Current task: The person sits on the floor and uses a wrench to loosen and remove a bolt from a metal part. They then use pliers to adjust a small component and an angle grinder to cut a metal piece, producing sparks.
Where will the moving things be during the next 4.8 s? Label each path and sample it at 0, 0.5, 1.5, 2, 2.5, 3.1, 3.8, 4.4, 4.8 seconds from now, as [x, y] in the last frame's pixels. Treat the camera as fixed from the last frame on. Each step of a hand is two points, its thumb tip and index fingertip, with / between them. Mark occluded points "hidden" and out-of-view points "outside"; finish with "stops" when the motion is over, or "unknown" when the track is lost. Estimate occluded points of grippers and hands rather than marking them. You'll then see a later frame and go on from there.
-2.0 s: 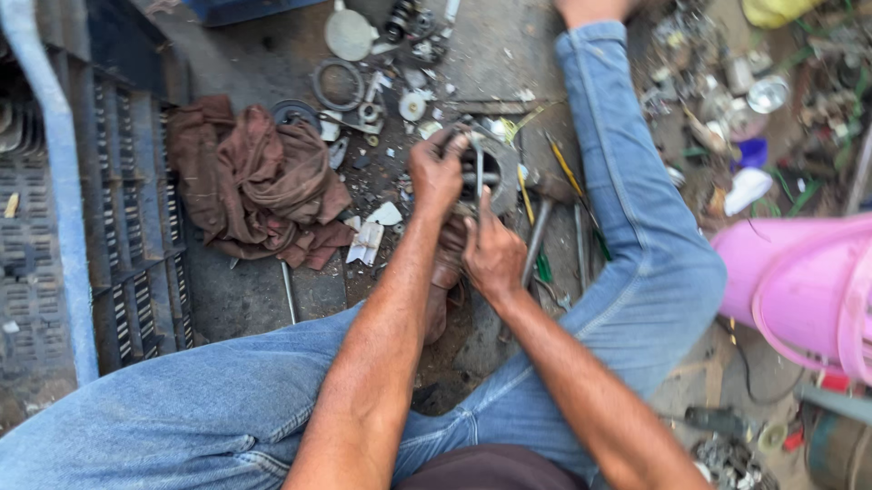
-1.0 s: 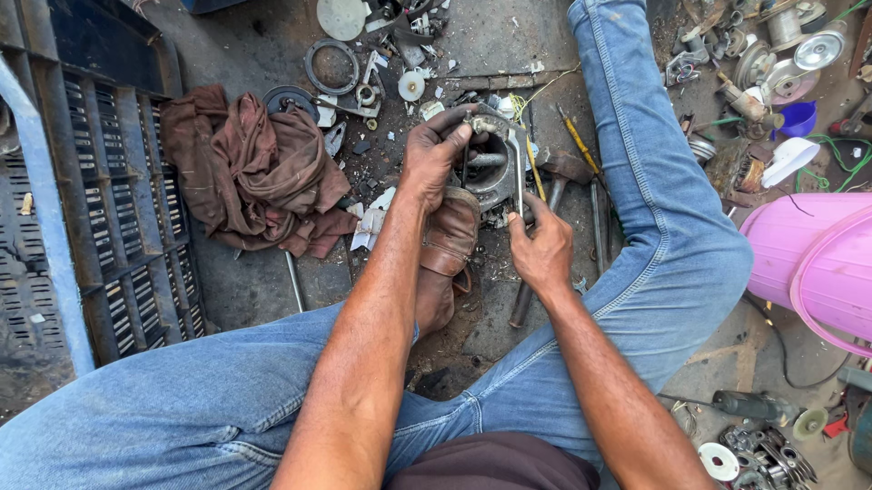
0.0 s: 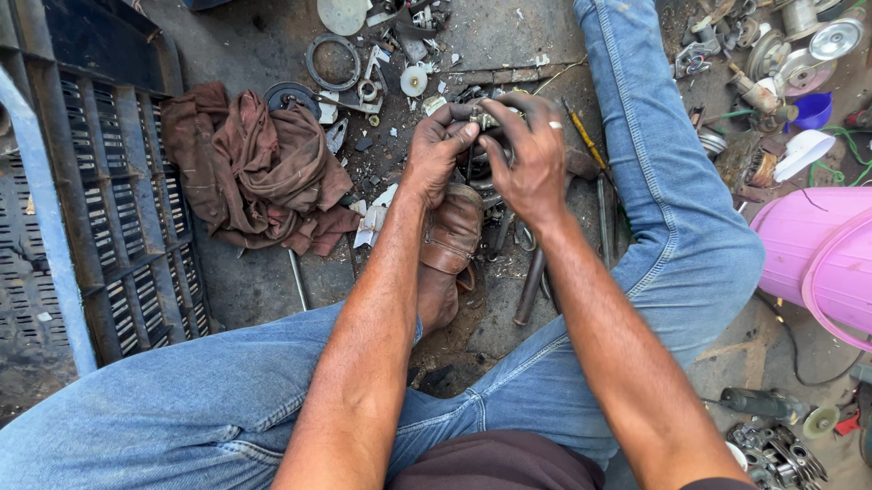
small metal fitting: [486, 121] [492, 123] [641, 113] [805, 219] [779, 275] [815, 300] [821, 314] [822, 310] [818, 299]
long steel bolt: [470, 152] [472, 156] [571, 168] [667, 246] hidden hidden hidden [766, 256] [778, 256]
left hand: [476, 126]/[477, 113] [477, 127]/[476, 113] [612, 105]/[620, 91] [764, 184]/[758, 161] [745, 288]/[750, 242] [774, 307]/[799, 271] [760, 296]/[771, 260] [766, 289]/[769, 243] [779, 293]/[762, 248]
right hand: [483, 137]/[490, 108] [480, 130]/[491, 112] [631, 125]/[668, 94] [786, 242]/outside [760, 299]/[824, 268] [773, 322]/[858, 284] [787, 351]/outside [794, 347]/outside [813, 338]/outside

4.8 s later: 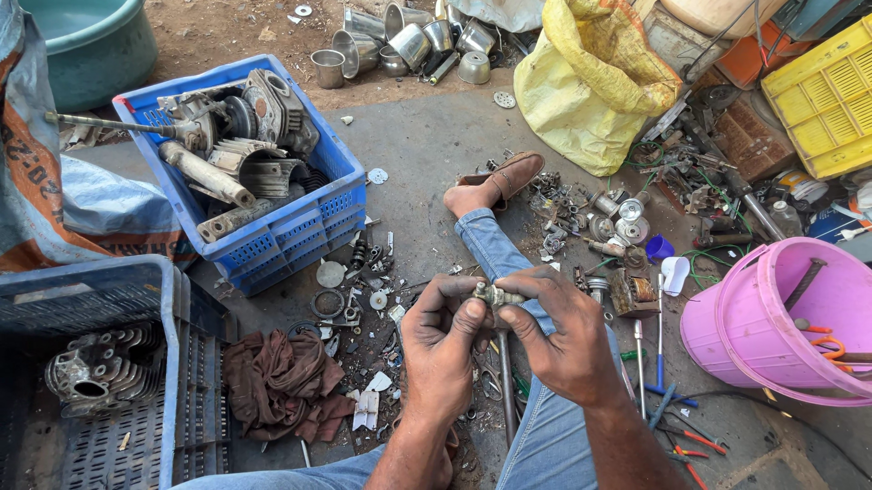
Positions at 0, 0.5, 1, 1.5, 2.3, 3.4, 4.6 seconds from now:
right hand: [502, 309]/[507, 284] [506, 309]/[513, 289] [510, 309]/[522, 290] [513, 314]/[525, 297] [507, 311]/[512, 289] [514, 304]/[516, 288] [505, 309]/[508, 286]

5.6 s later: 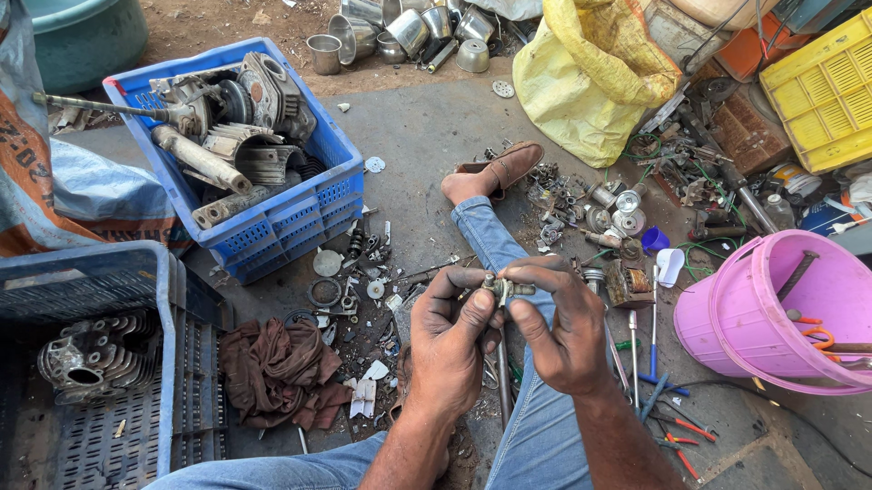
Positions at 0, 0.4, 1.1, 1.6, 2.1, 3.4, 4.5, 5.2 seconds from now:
long steel bolt: [488, 282] hidden hidden hidden hidden [494, 278] [482, 276] [468, 293]
left hand: [482, 292]/[487, 284] [495, 297]/[493, 287] [511, 302]/[501, 278] [501, 296]/[492, 286] [485, 289]/[492, 276] [496, 294]/[503, 279] [491, 291]/[492, 276] [498, 297]/[500, 282]
right hand: [519, 299]/[515, 272] [518, 302]/[517, 278] [528, 292]/[530, 276] [519, 296]/[526, 280] [513, 304]/[525, 283] [525, 288]/[535, 279] [520, 292]/[534, 281] [503, 313]/[517, 286]

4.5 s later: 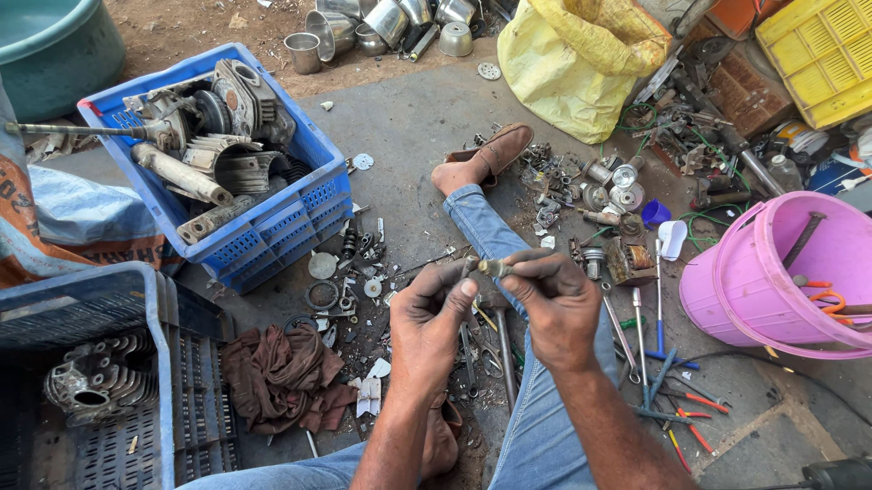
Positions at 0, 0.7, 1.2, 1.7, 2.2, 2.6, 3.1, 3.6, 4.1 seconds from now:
small metal fitting: [493, 268] [500, 286] [496, 290] [496, 288] [496, 290] [498, 292] [498, 293] [500, 295] [490, 305]
long steel bolt: [466, 269] [451, 288] [455, 293] [448, 295] [447, 294] [446, 295] [443, 293] [443, 293] [452, 295]
left hand: [475, 285]/[477, 269] [482, 290]/[484, 275] [489, 294]/[491, 279] [481, 294]/[484, 277] [483, 296]/[486, 280] [485, 299]/[487, 281] [484, 297]/[485, 280] [483, 296]/[484, 282] [484, 301]/[491, 285]
right hand: [507, 283]/[520, 272] [487, 306]/[498, 278] [493, 307]/[504, 282] [495, 308]/[505, 278] [493, 307]/[504, 277] [492, 312]/[503, 279] [488, 317]/[503, 279] [488, 321]/[504, 279] [500, 309]/[490, 273]

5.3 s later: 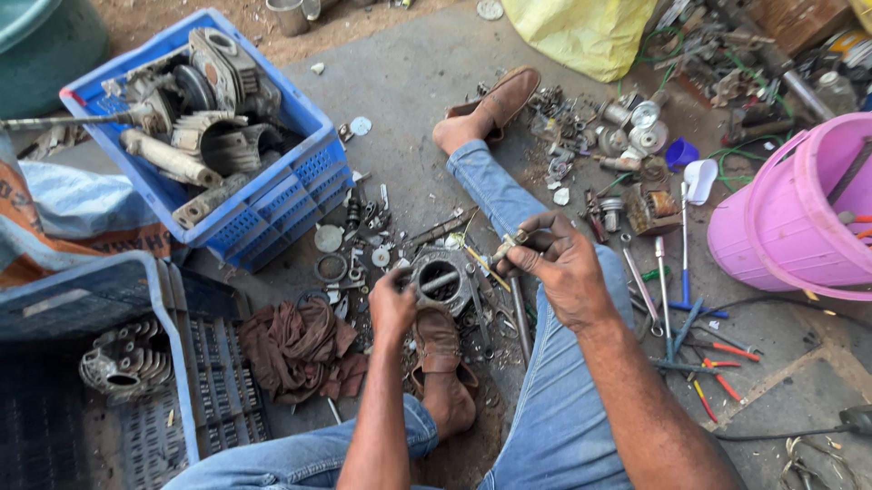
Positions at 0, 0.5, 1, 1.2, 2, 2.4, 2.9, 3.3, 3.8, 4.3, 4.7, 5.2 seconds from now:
small metal fitting: [510, 245] [533, 243] [690, 254] [693, 305] [615, 298] [625, 270] [644, 217] hidden hidden hidden hidden [613, 245]
brown rag: [300, 350] [300, 350] [300, 350] [300, 350] [300, 350] [300, 350] [300, 350] [300, 350] [231, 369] [121, 351] [191, 420] [191, 420]
red-handled pliers: hidden hidden hidden hidden hidden hidden hidden hidden hidden [259, 373] [288, 379] [269, 337]
left hand: [413, 281]/[408, 267] [363, 304]/[359, 289] [393, 271]/[391, 259] [389, 262]/[388, 250] [310, 266]/[314, 256] [291, 264]/[289, 248] outside [279, 487]/[276, 474] [273, 399]/[230, 352] [149, 370]/[113, 348] [291, 393]/[278, 384] [261, 348]/[254, 378]
right hand: [513, 251]/[521, 228] [535, 251]/[541, 227] [692, 255]/[700, 248] [684, 303]/[685, 294] [597, 303]/[605, 294] [574, 308]/[587, 288] [623, 219]/[631, 212] [418, 152]/[424, 143] [383, 133]/[386, 126] [389, 135]/[390, 129] [500, 173]/[503, 167] [595, 239]/[604, 228]

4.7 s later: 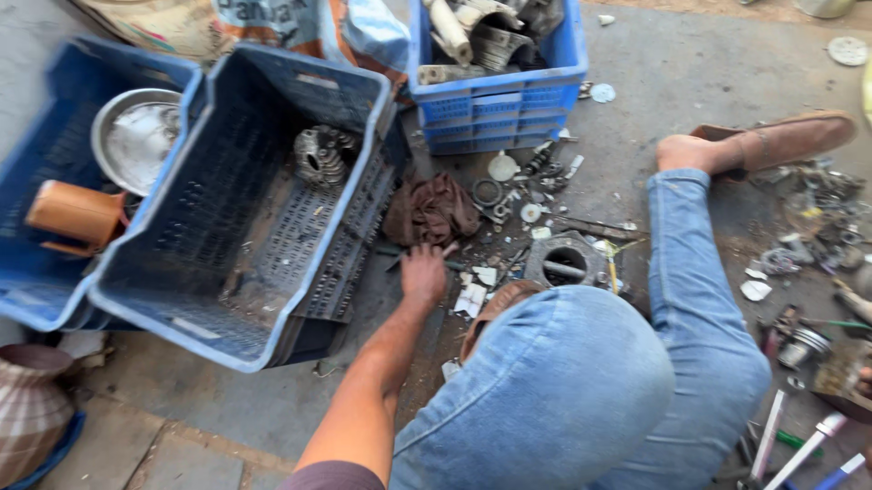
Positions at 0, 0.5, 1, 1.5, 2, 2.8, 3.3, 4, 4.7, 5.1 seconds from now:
small metal fitting: hidden [866, 371] [684, 234] outside hidden hidden [672, 147] [620, 162] [614, 177] [611, 186]
red-handled pliers: [444, 252] [457, 213] outside outside [575, 103] [518, 99] [566, 181] [570, 206] [562, 209] [559, 216]
left hand: [439, 263]/[435, 250] [448, 216]/[425, 233] outside [568, 36]/[577, 15] [587, 139]/[589, 130] [527, 127]/[532, 124] [569, 214]/[570, 212] [575, 231]/[571, 237] [566, 232]/[557, 218] [556, 248]/[545, 234]
right hand: [762, 228]/[772, 225] [848, 350]/outside [688, 220]/[675, 204] outside outside outside [679, 156]/[670, 137] [626, 170]/[623, 160] [623, 185]/[618, 180] [619, 194]/[615, 188]

